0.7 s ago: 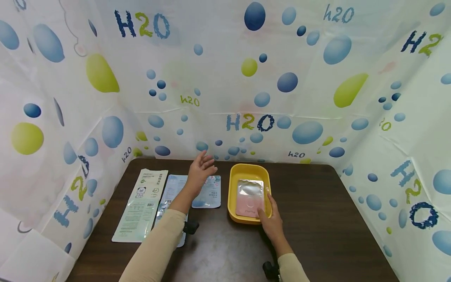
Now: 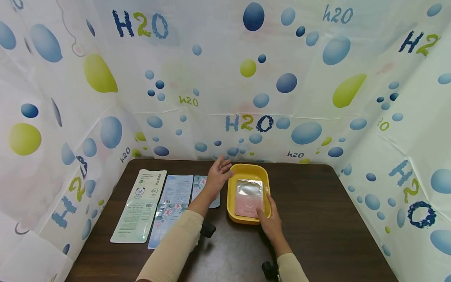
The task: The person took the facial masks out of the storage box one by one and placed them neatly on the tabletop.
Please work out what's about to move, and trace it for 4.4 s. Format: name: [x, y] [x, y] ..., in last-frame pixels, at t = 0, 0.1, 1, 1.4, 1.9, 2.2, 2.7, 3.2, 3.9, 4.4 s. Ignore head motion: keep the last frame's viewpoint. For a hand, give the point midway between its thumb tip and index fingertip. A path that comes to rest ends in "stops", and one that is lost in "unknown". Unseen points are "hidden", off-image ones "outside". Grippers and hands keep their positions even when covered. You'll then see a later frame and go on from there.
pink and silver facial mask packet: [249, 198] [249, 198] [249, 198] [249, 199] [251, 196] [251, 196] [251, 196] [247, 193] [241, 183] [229, 178]
left hand: [224, 163] [227, 165] [239, 178] [240, 179] [240, 177] [241, 179] [243, 182] [238, 178] [227, 169] [214, 164]

